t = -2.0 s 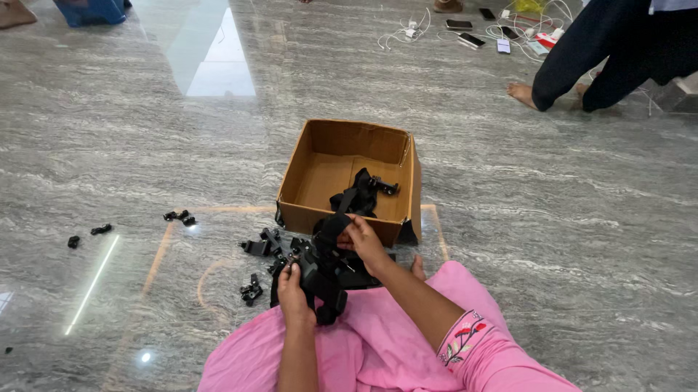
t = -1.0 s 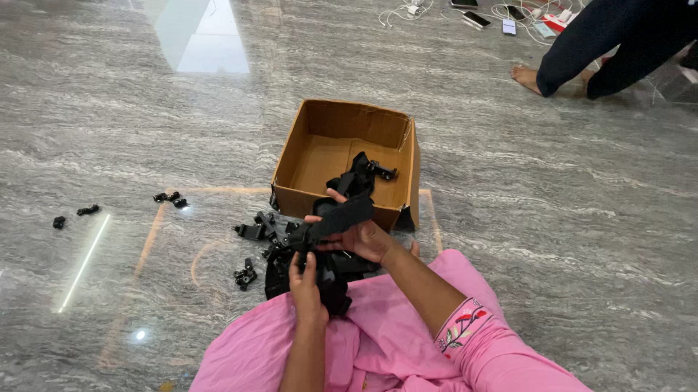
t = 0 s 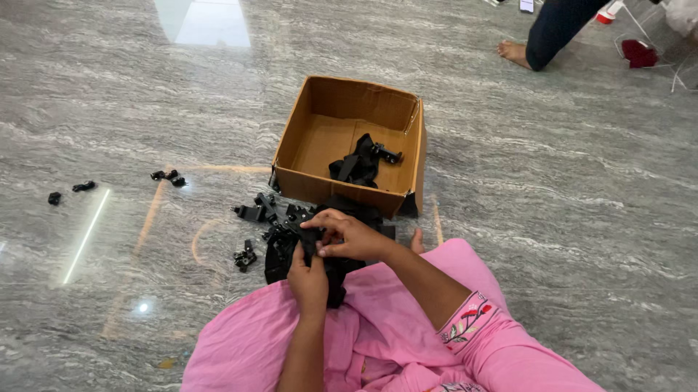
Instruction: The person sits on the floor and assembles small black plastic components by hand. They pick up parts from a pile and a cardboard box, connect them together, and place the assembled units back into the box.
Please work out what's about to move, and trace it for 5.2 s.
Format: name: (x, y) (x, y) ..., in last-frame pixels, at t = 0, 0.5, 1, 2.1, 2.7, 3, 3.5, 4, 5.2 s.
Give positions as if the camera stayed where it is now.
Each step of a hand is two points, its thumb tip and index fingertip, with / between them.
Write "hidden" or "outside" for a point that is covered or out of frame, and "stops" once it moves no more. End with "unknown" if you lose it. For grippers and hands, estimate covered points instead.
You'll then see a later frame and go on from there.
black head strap with mount plate: (321, 253) (325, 242) (334, 251) (326, 250) (325, 256) (321, 245) (311, 243) (326, 237) (361, 225)
left hand: (319, 244)/(306, 238) (333, 248)/(314, 236) (328, 246)/(324, 236) (310, 245)/(306, 235) (310, 243)/(312, 240) (309, 249)/(300, 237) (292, 247)/(299, 246) (331, 249)/(324, 234) (379, 367)/(373, 362)
right hand: (321, 254)/(302, 227) (329, 229)/(310, 220) (340, 198)/(342, 198) (329, 210)/(319, 197) (323, 219)/(326, 216) (330, 218)/(332, 212) (338, 244)/(334, 234) (340, 251)/(334, 218) (378, 194)/(378, 194)

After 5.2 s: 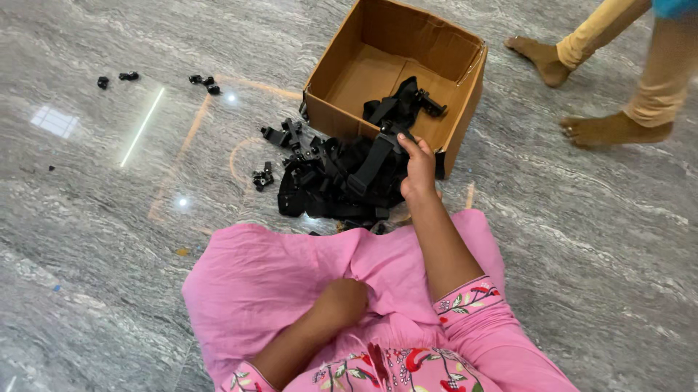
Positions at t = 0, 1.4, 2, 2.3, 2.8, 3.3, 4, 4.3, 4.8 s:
black head strap with mount plate: (377, 166) (361, 166) (360, 168) (360, 168) (359, 163) (363, 165) (363, 162) (357, 167) (349, 175)
small black plastic connector: (263, 176) hidden hidden hidden hidden (274, 157) (294, 167) (306, 174) (324, 176)
left hand: (365, 301)/(361, 296) (278, 174)/(270, 166) (286, 175)/(263, 164) (285, 178)/(264, 161) (282, 174)/(276, 166) (281, 161)/(269, 156) (335, 164)/(320, 167) (317, 170)/(310, 181) (326, 177)/(324, 167)
right hand: (402, 136)/(403, 137) (373, 155)/(374, 144) (373, 156)/(374, 146) (372, 156)/(373, 147) (370, 154)/(371, 147) (374, 154)/(376, 147) (379, 151)/(380, 141) (372, 152)/(369, 145) (364, 185)/(348, 159)

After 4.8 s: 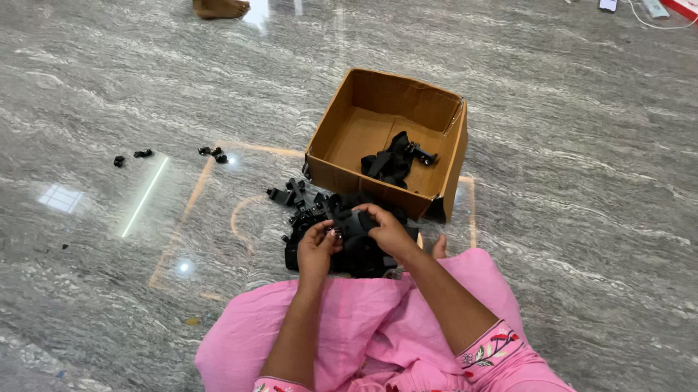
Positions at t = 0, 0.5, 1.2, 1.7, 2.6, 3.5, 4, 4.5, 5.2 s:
black head strap with mount plate: (354, 229) (351, 235) (349, 240) (360, 222) (352, 243) (352, 242) (347, 249) (350, 251) (352, 244)
left hand: (333, 231)/(331, 222) (334, 229)/(332, 217) (332, 223)/(322, 218) (318, 222)/(317, 212) (345, 225)/(340, 229) (345, 233)/(329, 234) (335, 228)/(330, 220) (338, 229)/(334, 224) (346, 237)/(338, 219)
right hand: (369, 237)/(353, 214) (349, 244)/(346, 219) (343, 234)/(347, 222) (363, 217)/(373, 214) (349, 240)/(339, 221) (355, 223)/(348, 210) (349, 236)/(344, 224) (364, 218)/(355, 208) (359, 234)/(356, 222)

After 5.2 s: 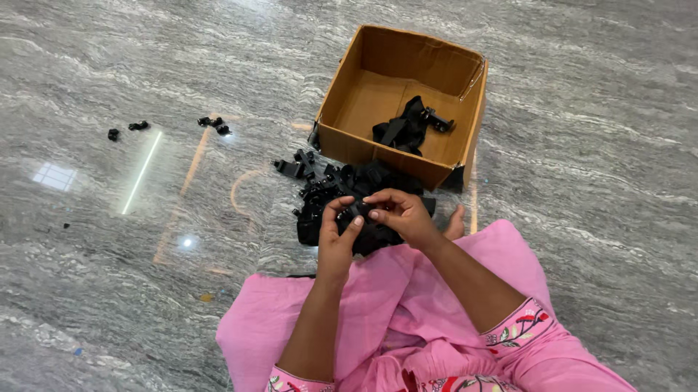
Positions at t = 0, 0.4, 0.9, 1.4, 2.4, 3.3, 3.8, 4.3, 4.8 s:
black head strap with mount plate: (366, 226) (368, 226) (369, 229) (368, 240) (366, 245) (365, 234) (369, 240) (373, 254) (371, 253)
small black plastic connector: (348, 213) (345, 215) (356, 213) (355, 216) (360, 220) (355, 211) (364, 213) (369, 218) (368, 221)
left hand: (361, 220)/(351, 200) (360, 219)/(353, 202) (360, 218)/(357, 206) (360, 219)/(353, 211) (368, 226)/(361, 216) (359, 216)/(344, 204) (368, 220)/(362, 208) (371, 228)/(375, 220) (366, 227)/(368, 220)
right hand: (373, 216)/(370, 202) (382, 204)/(382, 189) (374, 217)/(373, 204) (368, 219)/(368, 209) (372, 218)/(364, 206) (368, 217)/(365, 204) (378, 211)/(373, 201) (379, 217)/(373, 211) (378, 223)/(367, 219)

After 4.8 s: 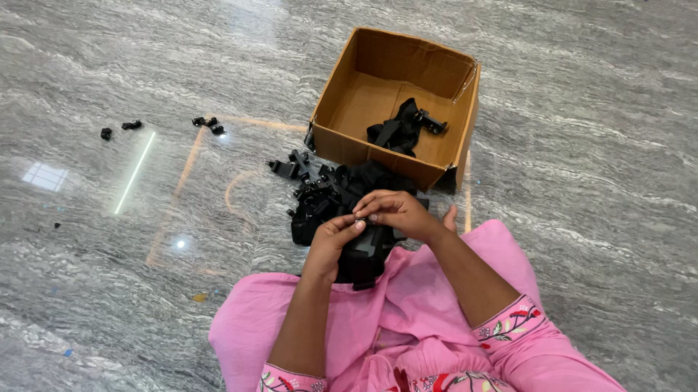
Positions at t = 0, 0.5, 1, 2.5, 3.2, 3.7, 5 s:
black head strap with mount plate: (365, 250) (362, 250) (363, 237) stops
left hand: (361, 225)/(363, 218) (362, 219)/(362, 215) (359, 217)/(349, 210) (357, 219)/(354, 207) (353, 218)/(349, 208) (353, 217)/(348, 203) (357, 214)/(356, 211)
right hand: (372, 220)/(361, 216) (368, 216)/(360, 215) (365, 212)/(353, 202) (366, 200)/(359, 206) (358, 207)/(354, 204) (357, 208)/(357, 204) (369, 202)/(362, 204)

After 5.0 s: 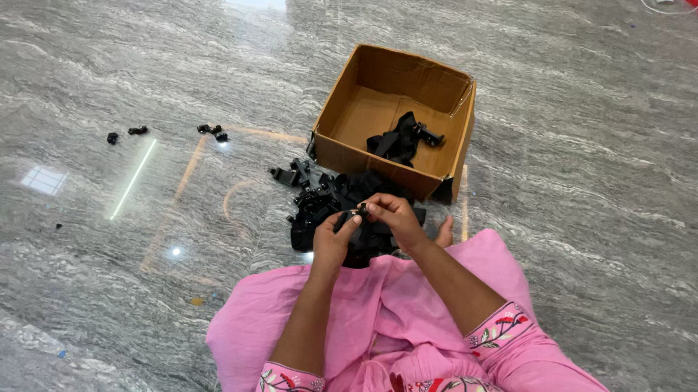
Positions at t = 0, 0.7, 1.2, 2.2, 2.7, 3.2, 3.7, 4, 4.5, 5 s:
black head strap with mount plate: (363, 237) (360, 249) (351, 246) (236, 212) (242, 220) (250, 208) (265, 206) (276, 211) (296, 218) (243, 216)
small black plastic connector: (361, 209) (355, 216) (343, 206) (166, 201) (172, 203) (188, 185) (210, 182) (234, 181) (274, 178) (191, 184)
bunch of black straps: (358, 204) (358, 204) (358, 204) (373, 206) (374, 211) (383, 202) stops
left hand: (358, 217)/(356, 215) (346, 215)/(360, 223) (334, 211)/(343, 211) (159, 217)/(187, 194) (163, 218)/(192, 197) (179, 200)/(208, 183) (201, 197)/(227, 182) (224, 193)/(247, 180) (260, 184)/(280, 176) (179, 200)/(199, 186)
right hand: (370, 206)/(362, 207) (367, 208)/(360, 208) (375, 196)/(360, 199) (336, 202)/(321, 197) (381, 197)/(371, 188) (315, 190)/(315, 190) (312, 195)/(310, 194) (315, 198)/(311, 197) (322, 199)/(321, 197) (329, 193)/(325, 192)

